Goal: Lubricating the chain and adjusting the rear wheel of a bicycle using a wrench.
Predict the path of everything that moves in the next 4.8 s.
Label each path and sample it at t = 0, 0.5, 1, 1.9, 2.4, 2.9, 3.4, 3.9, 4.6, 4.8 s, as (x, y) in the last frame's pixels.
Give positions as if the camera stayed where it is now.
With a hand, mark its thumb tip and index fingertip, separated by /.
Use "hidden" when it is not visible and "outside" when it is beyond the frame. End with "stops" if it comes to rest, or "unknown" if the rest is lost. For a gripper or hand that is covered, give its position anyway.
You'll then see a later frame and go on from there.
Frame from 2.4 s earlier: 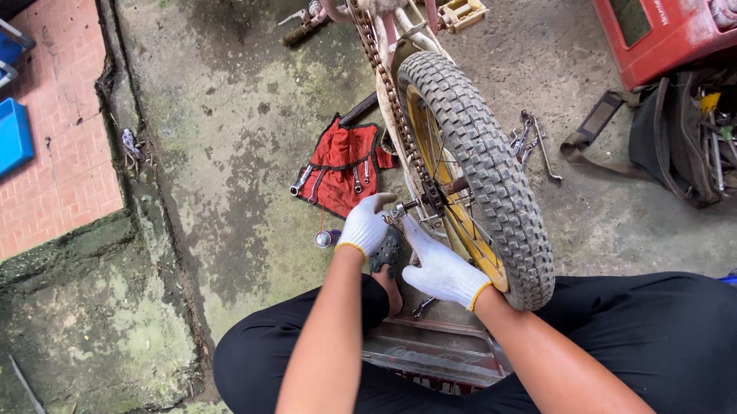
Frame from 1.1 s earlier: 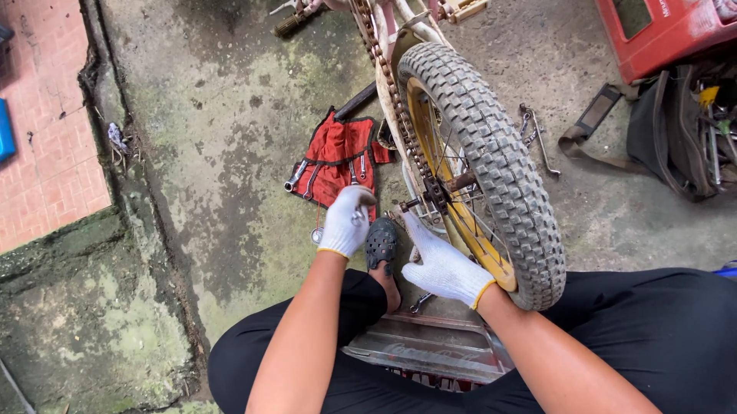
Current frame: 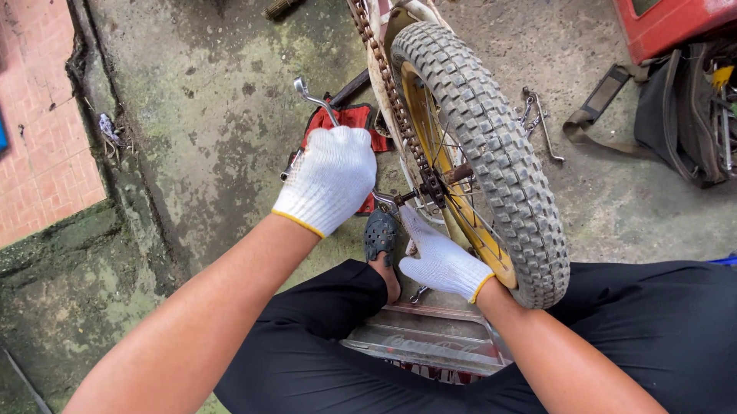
silver offset ring wrench: (343, 140) (336, 155) (352, 150) (360, 196) (353, 179) (352, 166) (345, 169) (348, 170) (337, 169) (343, 173)
left hand: (360, 153)/(354, 160) (365, 162)/(358, 174) (357, 155)/(357, 161) (372, 176)/(362, 183) (336, 131)/(330, 138) (340, 108)/(326, 116) (323, 106)/(316, 121) (323, 115)/(313, 139) (310, 116)/(306, 133) (318, 118)/(314, 137)

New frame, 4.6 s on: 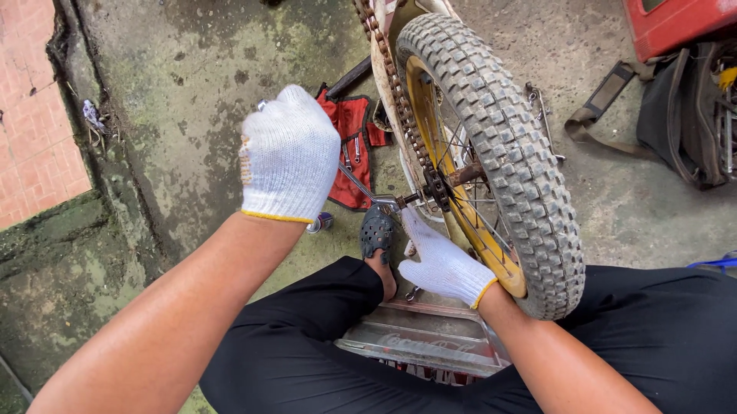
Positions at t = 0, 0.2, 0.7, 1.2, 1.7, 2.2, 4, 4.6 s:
silver offset ring wrench: (337, 164) (344, 169) (341, 148) (344, 218) (270, 202) (330, 194) (379, 207) (329, 171)
left hand: (308, 106)/(303, 125) (317, 108)/(312, 129) (330, 116)/(310, 120) (329, 227)/(325, 212) (234, 183)/(250, 177) (243, 139)/(282, 150) (373, 170)/(377, 175) (216, 107)/(249, 91)

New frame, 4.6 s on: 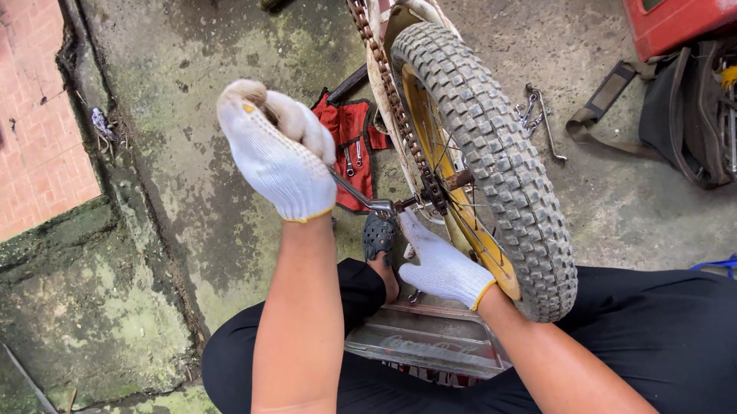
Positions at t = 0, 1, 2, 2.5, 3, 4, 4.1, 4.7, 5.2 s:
silver offset ring wrench: (334, 176) (345, 209) (356, 200) (344, 157) (355, 167) stops
small metal axle nut: (396, 207) (396, 207) (396, 207) (396, 207) (396, 207) (402, 196) (402, 196) (400, 196) (407, 274)
left hand: (223, 115)/(255, 100) (244, 178)/(279, 165) (329, 164)/(337, 168) (339, 143)/(334, 150) (383, 178)/(383, 165) (412, 209)/(404, 182) (411, 207)/(404, 184) (395, 198)/(401, 177) (396, 275)/(406, 255)
right hand: (406, 269)/(400, 213) (403, 266)/(402, 204) (405, 265)/(394, 202) (401, 263)/(395, 200) (400, 259)/(399, 205) (399, 258)/(400, 211) (400, 258)/(400, 209) (385, 243)/(395, 201) (419, 298)/(423, 262)

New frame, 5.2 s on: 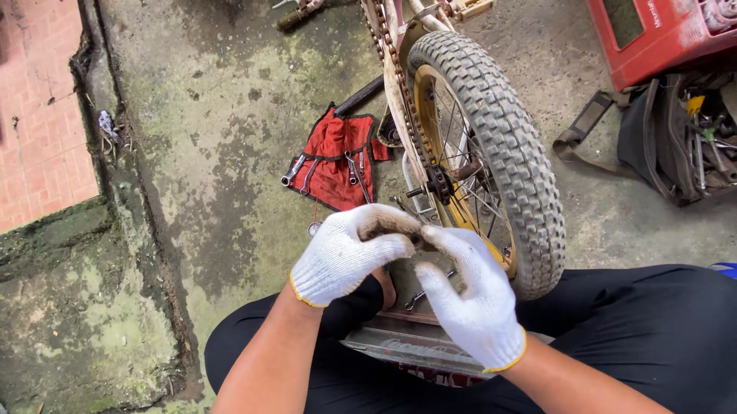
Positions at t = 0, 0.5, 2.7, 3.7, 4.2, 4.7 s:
lubricant spray can with red straw: (316, 229) (316, 229) (262, 203) (314, 265) (348, 246) (362, 244)
small metal axle nut: (417, 238) (416, 259) hidden hidden hidden hidden
left hand: (406, 243)/(414, 227) (407, 258)/(422, 245) (243, 197)/(225, 192) (315, 240)/(294, 202) (365, 257)/(355, 217) (379, 254)/(369, 216)

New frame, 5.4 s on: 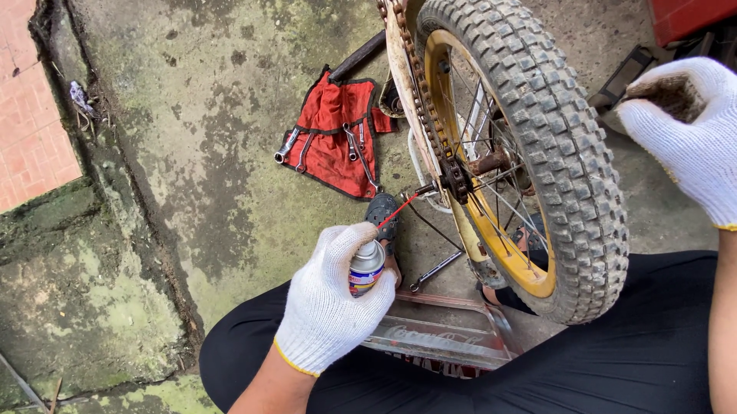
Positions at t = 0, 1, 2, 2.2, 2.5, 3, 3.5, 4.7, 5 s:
lubricant spray can with red straw: (365, 268) (366, 267) (366, 266) (366, 267) (368, 267) (369, 267) (373, 264) (382, 261) (374, 260)
left hand: (386, 272)/(373, 228) (384, 271)/(373, 229) (387, 270)/(372, 227) (387, 271)/(373, 227) (389, 270)/(372, 227) (388, 270)/(373, 227) (392, 269)/(377, 224) (400, 267)/(386, 220) (393, 268)/(378, 218)
right hand: (627, 101)/(632, 88) (632, 102)/(639, 86) (635, 102)/(643, 84) (636, 101)/(642, 85) (640, 102)/(644, 87) (638, 102)/(645, 86) (638, 104)/(643, 86) (639, 105)/(645, 87) (645, 104)/(653, 84)

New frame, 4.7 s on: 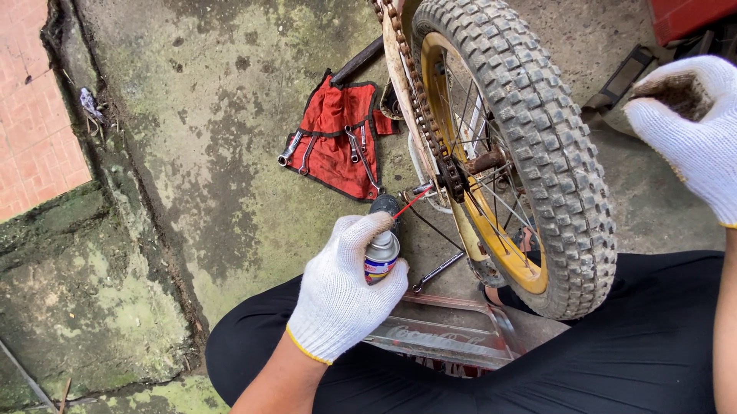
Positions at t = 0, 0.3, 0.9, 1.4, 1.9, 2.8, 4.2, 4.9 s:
lubricant spray can with red straw: (379, 258) (372, 256) (342, 252) (327, 297) (335, 308) (349, 317) stops
small metal axle nut: hidden hidden (734, 143) (523, 224) (413, 266) (422, 245) stops
left hand: (398, 264)/(383, 217) (391, 265)/(375, 215) (369, 257)/(335, 203) (353, 298)/(311, 240) (361, 316)/(332, 267) (368, 326)/(366, 283) stops
right hand: (634, 102)/(640, 84) (640, 101)/(647, 81) (729, 161)/outside (407, 353)/(402, 334) (423, 272)/(412, 253) (428, 251)/(421, 237) stops

